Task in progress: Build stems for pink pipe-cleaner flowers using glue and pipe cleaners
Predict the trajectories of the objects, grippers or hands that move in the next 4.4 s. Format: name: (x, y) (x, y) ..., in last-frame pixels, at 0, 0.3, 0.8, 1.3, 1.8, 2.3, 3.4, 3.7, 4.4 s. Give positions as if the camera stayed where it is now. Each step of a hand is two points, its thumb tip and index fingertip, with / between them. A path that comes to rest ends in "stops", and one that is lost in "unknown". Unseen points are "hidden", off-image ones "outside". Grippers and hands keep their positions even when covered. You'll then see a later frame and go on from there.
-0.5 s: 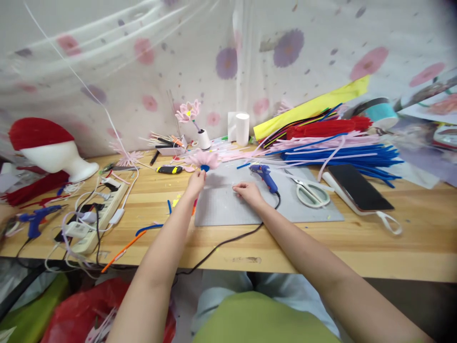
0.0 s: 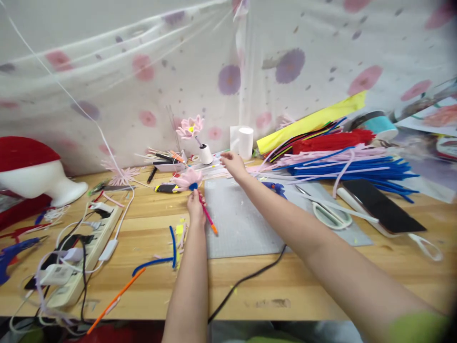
pink flower with blue base and magenta stem: (194, 188) (189, 185) (180, 184) (194, 185) (190, 190) (205, 191) (202, 193) stops
pink flower with green base and pale stem: (194, 134) (195, 136) (200, 108) (216, 172) (228, 181) (229, 176) (207, 170) (193, 166) (195, 164)
short blue pipe cleaner piece: (251, 183) (251, 183) (251, 183) (251, 183) (251, 183) (251, 183) hidden hidden (241, 214)
left hand: (197, 187)/(199, 192) (194, 187)/(196, 190) (185, 187)/(189, 187) (197, 187)/(201, 188) (194, 192)/(198, 193) (233, 208)/(231, 204) (225, 207)/(219, 206) (221, 207)/(215, 207) (217, 205)/(214, 203)
right hand: (221, 159)/(219, 156) (201, 145)/(202, 139) (195, 110)/(191, 114) (211, 176)/(211, 182) (224, 183)/(221, 185) (225, 178)/(223, 179) (247, 186)/(243, 185) (244, 184)/(242, 184) (239, 202)/(233, 199)

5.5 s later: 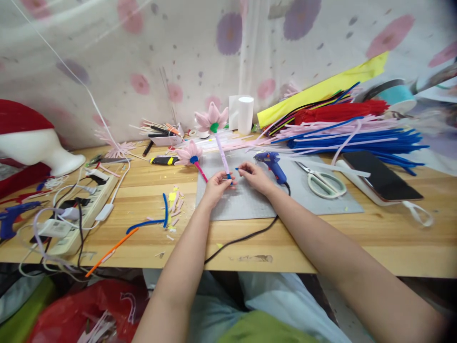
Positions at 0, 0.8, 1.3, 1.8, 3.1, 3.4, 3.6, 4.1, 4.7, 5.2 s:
pink flower with green base and pale stem: (214, 129) (224, 135) (231, 144) (231, 144) (218, 143) stops
short blue pipe cleaner piece: (238, 170) (236, 169) (230, 174) (213, 173) (217, 172) (219, 173) (218, 173) (219, 178) (220, 184) (220, 184)
longer blue pipe cleaner piece: (166, 210) (166, 210) (166, 210) (166, 210) (166, 210) (166, 210) (166, 210) (166, 210) (166, 214) (149, 188)
blue hot glue gun: (272, 164) (272, 164) (272, 164) (272, 164) hidden (269, 158) (269, 155) (273, 155) stops
left hand: (235, 181)/(232, 174) (234, 180)/(231, 174) (230, 173)/(229, 175) (216, 174)/(215, 175) (220, 174)/(219, 170) (224, 176)/(223, 175) (223, 172)/(222, 179) (225, 177)/(221, 172) (168, 201)/(163, 201) (157, 177)/(157, 176)
right hand: (239, 171)/(238, 171) (241, 171)/(236, 168) (230, 176)/(231, 177) (229, 172)/(231, 168) unknown

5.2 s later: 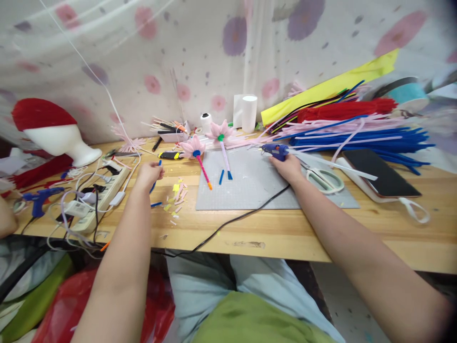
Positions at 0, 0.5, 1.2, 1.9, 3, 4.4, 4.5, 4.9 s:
pink flower with green base and pale stem: (221, 139) (221, 139) (221, 139) (221, 139) (221, 139) (200, 114) (192, 103) (200, 105)
longer blue pipe cleaner piece: (156, 177) (192, 165) (216, 170) (223, 159) (228, 164) (238, 165) stops
left hand: (164, 168)/(164, 168) (197, 166)/(196, 170) (220, 172)/(221, 174) (167, 171)/(166, 161) (199, 167)/(195, 165) (221, 162)/(217, 165) (214, 161)/(210, 163) (212, 162)/(211, 162)
right hand: (270, 157)/(274, 159) (272, 163)/(280, 158) (217, 167)/(221, 170) (240, 156)/(242, 162) (243, 160)/(244, 166) (241, 172)/(244, 168) (240, 170)/(244, 167) (241, 165)/(240, 168)

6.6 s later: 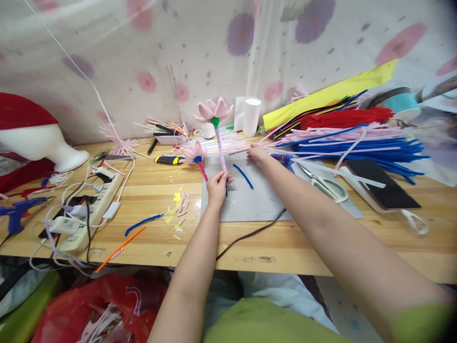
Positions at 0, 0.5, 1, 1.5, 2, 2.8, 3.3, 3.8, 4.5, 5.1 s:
pink flower with green base and pale stem: (216, 124) (212, 124) (202, 124) (177, 131) (207, 125) (210, 123) (222, 127) (227, 136) (223, 122) (229, 136)
long pale pink pipe cleaner: hidden (284, 154) (265, 168) (259, 205) (259, 205) (285, 210) (306, 205) (305, 205) (303, 203) hidden
left hand: (229, 172)/(229, 173) (228, 172)/(228, 173) (223, 173)/(224, 174) (209, 172)/(210, 172) (226, 176)/(228, 176) (226, 174)/(227, 175) (238, 177)/(237, 177) (243, 182)/(242, 180) (238, 178)/(237, 175) (233, 180)/(234, 179)
right hand: (248, 153)/(247, 145) (247, 139)/(242, 135) (215, 169)/(211, 170) (224, 171)/(227, 172) (248, 130)/(249, 126) (236, 211)/(236, 208) (245, 175)/(245, 176) (243, 180)/(241, 181) (242, 179)/(241, 180) (241, 184)/(242, 187)

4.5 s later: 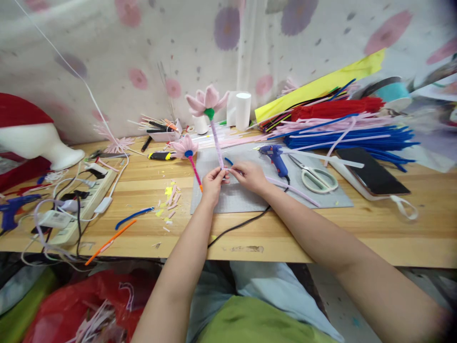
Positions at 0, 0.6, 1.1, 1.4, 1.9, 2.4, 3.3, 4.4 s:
pink flower with green base and pale stem: (210, 114) (219, 129) (234, 137) stops
blue hot glue gun: (274, 157) (274, 157) (274, 157) (274, 157) (274, 156) (270, 151) (251, 166) (251, 166)
long pale pink pipe cleaner: (277, 183) hidden hidden hidden (202, 218) (210, 218) stops
left hand: (226, 169)/(227, 167) (224, 173)/(225, 172) (218, 167)/(216, 162) (219, 167)/(220, 170) (204, 167)/(208, 167) (226, 174)/(230, 175) stops
right hand: (231, 171)/(230, 173) (231, 176)/(232, 179) (227, 169)/(230, 167) (217, 169)/(221, 168) (272, 170)/(286, 174) (259, 158)/(259, 160) (246, 174)/(246, 172) (246, 174)/(247, 173)

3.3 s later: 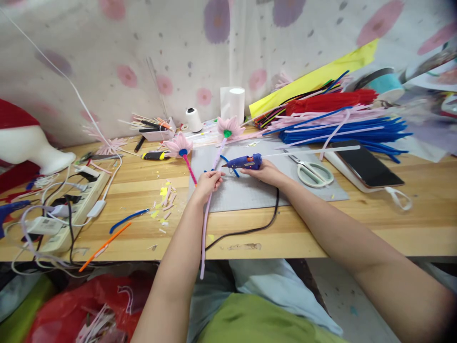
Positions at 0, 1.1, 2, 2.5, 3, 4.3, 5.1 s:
pink flower with green base and pale stem: (227, 135) (227, 135) (227, 135) (227, 135) (227, 135) (224, 127) (220, 125)
blue hot glue gun: (246, 163) (247, 163) (273, 148) (276, 153) stops
long pale pink pipe cleaner: (205, 221) (205, 221) (205, 217) (194, 220) (195, 220) (196, 220) (208, 222)
left hand: (222, 173)/(226, 175) (223, 173)/(226, 175) (200, 162)/(205, 158) (196, 167)/(203, 160) (204, 171)/(204, 168) (227, 183)/(233, 180) (236, 175)/(229, 180)
right hand: (242, 171)/(241, 169) (242, 171)/(243, 170) (264, 155)/(272, 159) (274, 172)/(286, 168) (215, 156)/(217, 156) (228, 161)/(223, 155) (224, 160)/(221, 155)

